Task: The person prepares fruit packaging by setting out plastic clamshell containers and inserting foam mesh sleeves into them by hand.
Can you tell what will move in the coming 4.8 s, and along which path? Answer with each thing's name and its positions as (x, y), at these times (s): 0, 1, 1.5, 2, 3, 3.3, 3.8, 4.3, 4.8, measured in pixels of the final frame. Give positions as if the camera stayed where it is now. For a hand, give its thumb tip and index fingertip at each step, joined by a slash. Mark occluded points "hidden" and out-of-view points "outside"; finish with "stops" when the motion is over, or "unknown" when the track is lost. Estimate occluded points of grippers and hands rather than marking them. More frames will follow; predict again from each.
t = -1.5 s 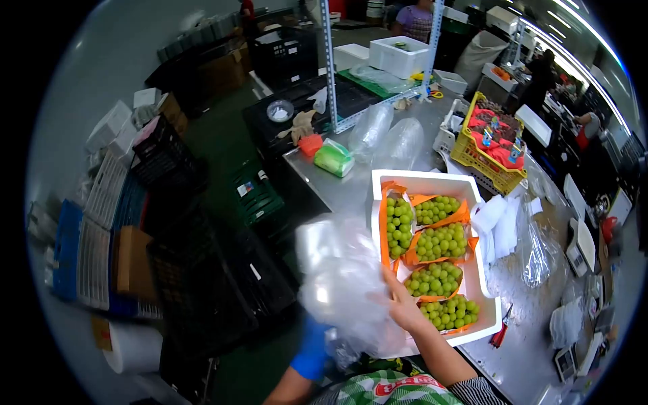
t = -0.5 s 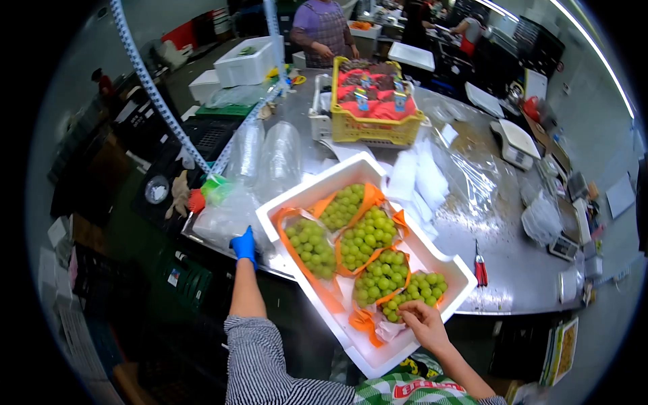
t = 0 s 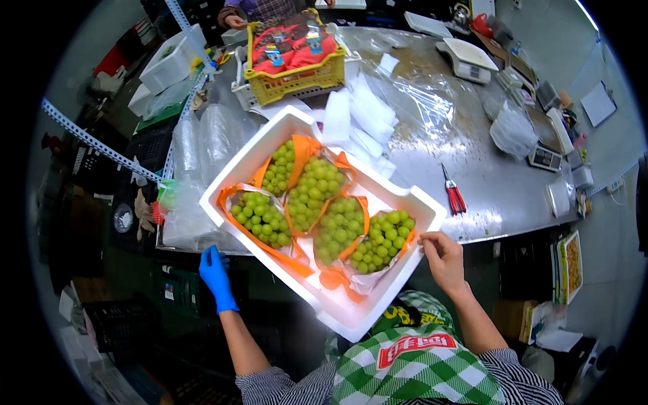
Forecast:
red-handled pruning shears: (453, 192) (464, 201) (476, 198) stops
large clear plastic bag: (425, 104) (425, 104) (426, 102) (414, 113) (424, 155) (410, 149) (422, 139) (429, 131) (429, 131)
left hand: (214, 247)/(217, 247) (463, 215)/(459, 205) (481, 186)/(474, 180) (478, 178)/(469, 172) (476, 201)/(462, 193) (469, 192)/(451, 183) (434, 160)/(422, 153) (374, 122)/(365, 118) (415, 133)/(414, 125)
right hand: (427, 242)/(424, 237) (479, 210)/(475, 196) (458, 112)/(475, 113) (444, 116)/(444, 117) (445, 142)/(455, 131) (426, 131)/(423, 133) (445, 102)/(451, 92) (398, 120)/(394, 111) (540, 130)/(542, 132)

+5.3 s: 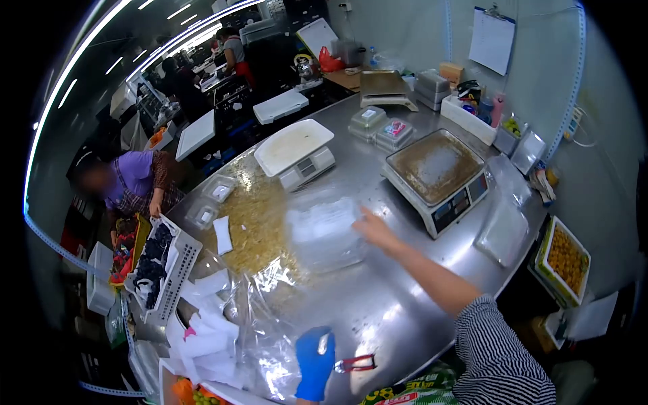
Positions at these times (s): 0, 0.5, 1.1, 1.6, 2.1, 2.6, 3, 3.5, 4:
stack of clear clamshells with mesh liners: (324, 233) (296, 236) stops
clear clamshell with pink label: (394, 133) (394, 133) (392, 139) (384, 142) (362, 132) (352, 135) (367, 245) (380, 227) (369, 224)
clear clamshell with blue label: (213, 202) (213, 202) (213, 202) (213, 202) (213, 202) (213, 202) (213, 202) (218, 192) (170, 182)
left hand: (332, 338)/(328, 331) (332, 231)/(317, 212) (386, 200)/(381, 187) (402, 216)/(397, 210) (384, 251)/(380, 242) (269, 300)/(266, 292) (216, 263)/(211, 255) (213, 218)/(205, 206) (163, 220)/(166, 210)
right hand: (354, 225)/(360, 210) (382, 138)/(387, 128) (401, 128)/(405, 133) (395, 131)/(396, 138) (370, 123)/(366, 102) (392, 152)/(393, 119) (381, 290)/(387, 255) (378, 290)/(376, 262) (361, 273)/(357, 252)

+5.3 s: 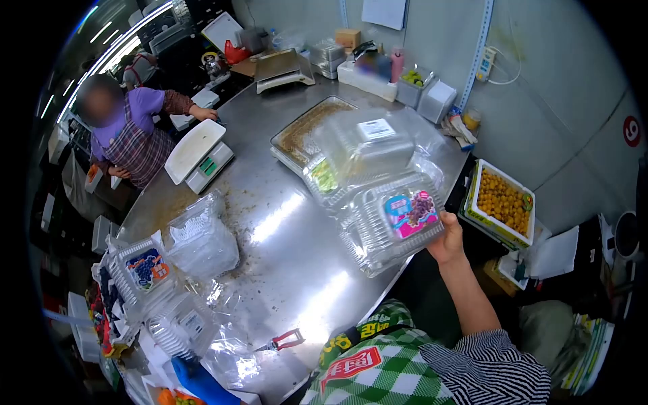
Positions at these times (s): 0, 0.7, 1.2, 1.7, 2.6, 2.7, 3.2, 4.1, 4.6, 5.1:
clear clamshell with pink label: (383, 192) (422, 112) (394, 81) (384, 100) stops
clear clamshell with blue label: (164, 299) (190, 299) (214, 272) (273, 262) (277, 276) (277, 281) (290, 279) (246, 313) (241, 316) (241, 316)
left hand: (175, 360)/(174, 349) (203, 354)/(207, 351) (231, 312)/(239, 312) (294, 291)/(290, 288) (305, 289)/(309, 291) (310, 287)/(311, 289) (313, 300)/(316, 301) (274, 331)/(268, 331) (172, 354)/(165, 348) (170, 364)/(174, 354)
right hand: (446, 214)/(422, 202) (457, 144)/(452, 127) (391, 110)/(386, 92) (363, 139)/(358, 129) (298, 279)/(298, 269) (301, 279)/(299, 270) (310, 289)/(310, 274) (375, 246)/(375, 237) (310, 290)/(305, 274) (180, 367)/(166, 350)

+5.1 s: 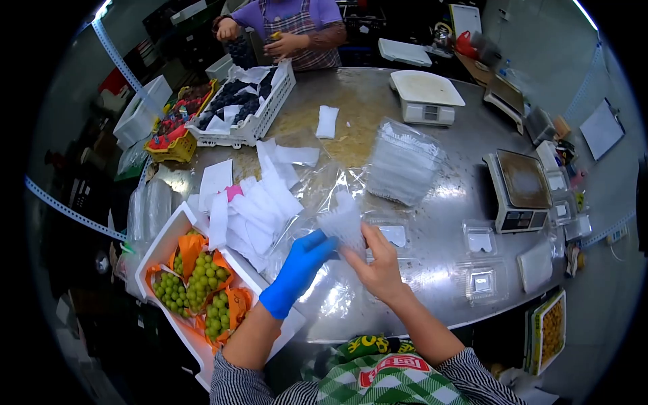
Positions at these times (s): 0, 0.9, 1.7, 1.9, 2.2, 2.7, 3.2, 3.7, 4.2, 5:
white foam mesh sleeve: (342, 225) (396, 287) (427, 275) (428, 280) (405, 283) (397, 283) (406, 333) (394, 275) (403, 266) (406, 279)
left hand: (329, 240)/(341, 233) (398, 293)/(392, 289) (423, 311)/(397, 284) (433, 305)/(414, 273) (387, 291)/(379, 272) (388, 297)/(385, 294) (403, 328)/(397, 320) (364, 271)/(362, 252) (383, 278)/(374, 249) (351, 252)/(387, 262)
right hand: (347, 255)/(356, 224) (400, 307)/(397, 284) (428, 265)/(428, 255) (420, 277)/(422, 259) (427, 274)/(425, 268) (423, 287)/(426, 255) (410, 321)/(406, 319) (419, 275)/(414, 262) (425, 274)/(418, 262) (424, 273)/(418, 272)

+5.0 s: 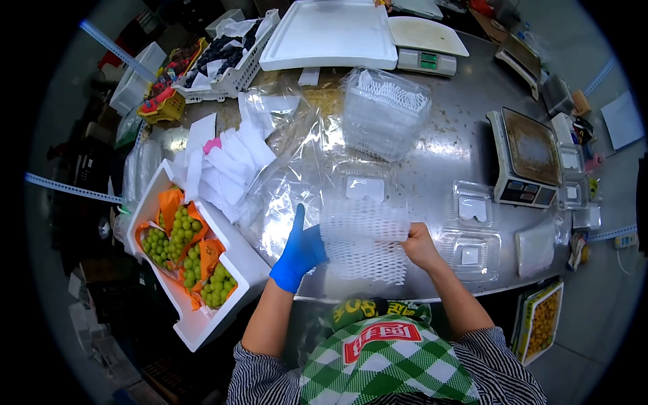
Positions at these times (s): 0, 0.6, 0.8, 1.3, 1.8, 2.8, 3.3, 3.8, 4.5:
clear clamshell with blue label: (364, 195) (364, 195) (364, 195) (364, 195) (364, 195) (358, 206) (357, 203) (359, 204) (356, 214)
white foam mesh sleeve: (364, 241) (360, 247) (359, 246) (361, 246) (360, 246) (348, 234) (349, 231) (349, 238) (356, 244)
left hand: (302, 205)/(345, 219) (337, 232)/(343, 228) (335, 231)/(342, 236) (342, 235)/(341, 219) (346, 239)/(328, 204) (338, 223)/(336, 215) (342, 217)/(339, 211) (340, 233)/(345, 226) (332, 243)/(318, 228)
right hand: (389, 237)/(381, 235) (386, 234)/(379, 225) (383, 237)/(377, 225) (384, 232)/(379, 221) (380, 235)/(381, 224) (369, 236)/(368, 226) (362, 237)/(363, 224) (352, 248)/(352, 222) (387, 236)/(389, 234)

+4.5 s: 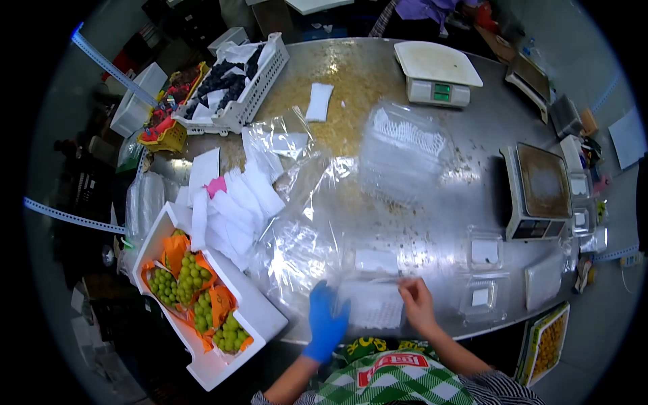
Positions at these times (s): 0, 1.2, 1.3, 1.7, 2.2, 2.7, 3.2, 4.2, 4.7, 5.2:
clear clamshell with blue label: (374, 282) (309, 80) (302, 84) (281, 111) stops
white foam mesh sleeve: (372, 304) (308, 90) (298, 94) (276, 122) stops
white foam mesh sleeve: (319, 102) (319, 102) (319, 102) (319, 102) (320, 102) (380, 274) (389, 314) (414, 313) (412, 367) (467, 307)
left hand: (347, 304)/(334, 290) (314, 90)/(303, 72) (324, 111)/(315, 98) (313, 129)/(304, 105) (313, 106)/(310, 97) (378, 286)/(380, 269) (382, 322)/(379, 304) (399, 305)/(414, 313) (424, 354)/(420, 343) (454, 281)/(465, 282)
right hand: (401, 292)/(404, 291) (390, 239)/(390, 231) (386, 236)/(385, 229) (390, 245)/(389, 239) (397, 244)/(399, 231) (385, 288)/(394, 251) (409, 323)/(401, 306) (432, 308)/(435, 299) (417, 353)/(421, 328) (514, 305)/(503, 292)

